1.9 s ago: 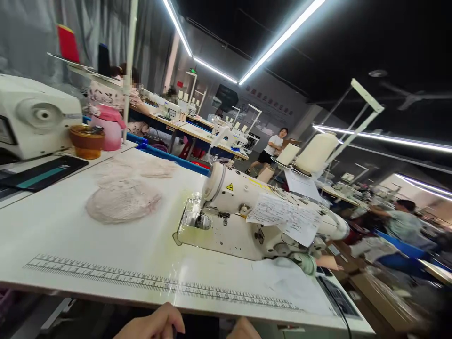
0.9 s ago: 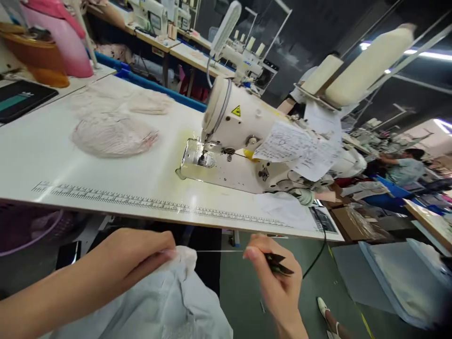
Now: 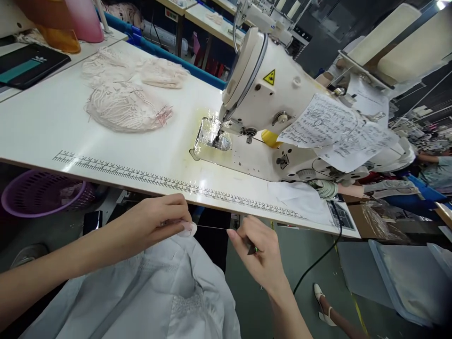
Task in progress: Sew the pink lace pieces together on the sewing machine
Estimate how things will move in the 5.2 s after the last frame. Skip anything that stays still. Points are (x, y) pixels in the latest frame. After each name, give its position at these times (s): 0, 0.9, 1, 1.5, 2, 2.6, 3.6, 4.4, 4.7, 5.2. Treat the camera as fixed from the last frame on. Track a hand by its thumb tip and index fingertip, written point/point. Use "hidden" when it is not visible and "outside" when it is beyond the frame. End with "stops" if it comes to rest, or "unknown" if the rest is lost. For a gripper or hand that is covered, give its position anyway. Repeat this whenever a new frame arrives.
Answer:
pale pink lace piece: (188, 230) (190, 229) (189, 234) (190, 238) (191, 239) (191, 230) (198, 231) (196, 238) (193, 236) (191, 234)
black and green thread snips: (251, 249) (230, 224) (231, 224) (277, 234) (235, 241) (238, 235) (234, 222) (238, 223) (231, 221) (225, 220)
left hand: (186, 219)/(185, 231) (195, 235)/(190, 236) (196, 233)/(189, 240) (174, 229)/(163, 243) (191, 232)/(188, 241) (188, 226)/(184, 239) (194, 227)/(199, 227) (193, 227)/(178, 243) (204, 240)/(199, 244) (205, 236)/(192, 241)
right hand: (230, 229)/(243, 251) (220, 207)/(217, 234) (220, 208)/(220, 235) (254, 216)/(264, 246) (214, 229)/(208, 238) (215, 228)/(235, 242) (226, 208)/(222, 234) (221, 215)/(228, 240) (216, 211)/(222, 236) (212, 212)/(220, 236)

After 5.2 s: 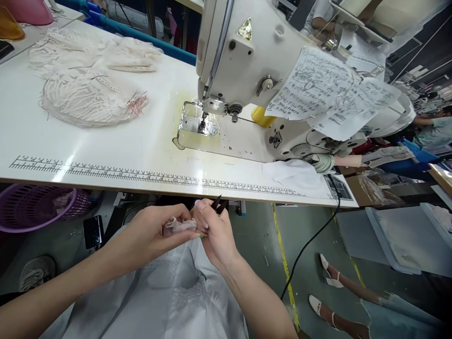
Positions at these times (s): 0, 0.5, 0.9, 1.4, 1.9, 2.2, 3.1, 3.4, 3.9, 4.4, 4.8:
pale pink lace piece: (182, 226) (150, 209) (188, 223) (185, 229) (192, 216) (191, 219) (191, 218) (192, 217) (188, 220) (185, 223) (181, 218)
black and green thread snips: (215, 207) (308, 216) (221, 226) (219, 221) (233, 217) (233, 218) (234, 217) (233, 216) (228, 217) (223, 216) (213, 233)
left hand: (196, 227)/(185, 233) (170, 208)/(160, 220) (196, 225)/(192, 217) (183, 217)/(175, 231) (171, 199)/(171, 210) (184, 214)/(182, 217) (180, 208)/(177, 225) (179, 207)/(171, 230) (191, 216)/(187, 226) (194, 217)/(186, 228) (193, 211)/(193, 217)
right hand: (198, 201)/(212, 224) (276, 203)/(278, 226) (193, 236)/(199, 222) (197, 219)/(205, 231) (217, 208)/(217, 223) (216, 208)/(214, 223) (218, 207)/(216, 221) (218, 207)/(212, 218) (211, 208)/(207, 220) (205, 207)/(205, 220) (201, 217)/(193, 215)

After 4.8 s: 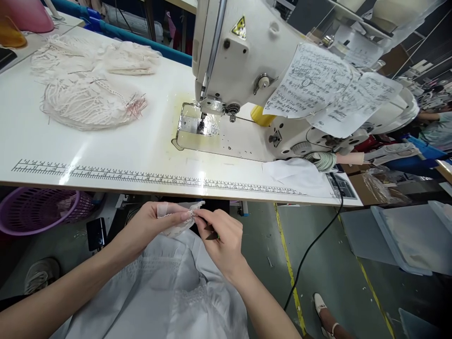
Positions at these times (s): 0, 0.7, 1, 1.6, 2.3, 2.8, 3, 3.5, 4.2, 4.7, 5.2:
pale pink lace piece: (179, 218) (184, 227) (180, 223) (175, 218) (177, 225) (185, 219) (182, 214) (178, 214) (189, 222) (181, 227) (189, 224)
black and green thread snips: (212, 234) (230, 217) (227, 223) (252, 221) (223, 210) (241, 213) (215, 228) (239, 220) (223, 225) (216, 229) (227, 218)
left hand: (191, 211)/(193, 218) (192, 216)/(190, 226) (192, 215)/(188, 223) (177, 216)/(169, 227) (188, 228)/(183, 228) (188, 217)/(183, 226) (187, 216)/(179, 223) (190, 214)/(176, 223) (172, 224)/(178, 239) (169, 223)/(174, 243) (168, 221)/(171, 242)
right hand: (200, 217)/(191, 216) (208, 206)/(205, 212) (208, 211)/(203, 218) (235, 209)/(232, 214) (213, 195)/(209, 210) (219, 198)/(216, 208) (195, 221)/(208, 231) (219, 209)/(228, 225) (201, 223)/(199, 227) (184, 227)/(180, 227) (198, 214)/(199, 222)

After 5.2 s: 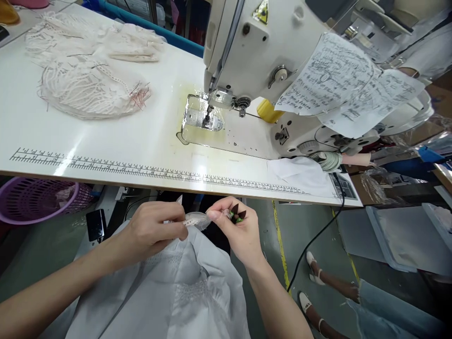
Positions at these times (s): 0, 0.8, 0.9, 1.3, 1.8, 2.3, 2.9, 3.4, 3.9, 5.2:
pale pink lace piece: (196, 220) (181, 223) (183, 224) (184, 215) (195, 217) (196, 215) (196, 231) (195, 221) (199, 226) (195, 219)
black and green thread snips: (235, 216) (212, 228) (216, 222) (208, 232) (233, 224) (226, 224) (224, 214) (238, 212) (225, 216) (226, 221)
left hand: (174, 217)/(178, 238) (188, 217)/(187, 221) (188, 215)/(183, 225) (180, 214)/(183, 224) (187, 218)/(188, 227) (189, 218)/(192, 222) (189, 226)/(198, 233) (178, 223)/(190, 228) (182, 226)/(194, 228) (186, 217)/(193, 223)
right hand: (206, 211)/(207, 219) (200, 216)/(194, 223) (197, 216)/(194, 224) (198, 221)/(196, 228) (214, 216)/(212, 222) (211, 218)/(208, 223) (204, 216)/(209, 222) (219, 209)/(217, 208) (203, 221)/(202, 224) (201, 224)/(204, 230)

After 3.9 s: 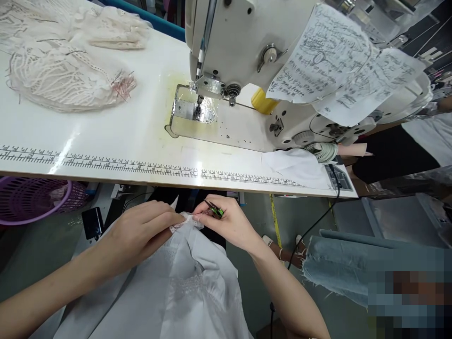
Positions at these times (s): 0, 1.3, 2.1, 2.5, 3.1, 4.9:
pale pink lace piece: (188, 221) (183, 214) (180, 213) (179, 215) (178, 231) hidden
black and green thread snips: (215, 210) (215, 215) (221, 207) (208, 221) (211, 212) hidden
left hand: (170, 221)/(183, 224) (175, 212)/(182, 218) (173, 214)/(177, 219) (172, 217)/(180, 219) (173, 223)/(183, 228) unknown
right hand: (192, 215)/(192, 219) (189, 219)/(193, 224) (200, 204)/(203, 202) (188, 221)/(184, 217) (192, 214)/(198, 219) (287, 233)/(276, 220)

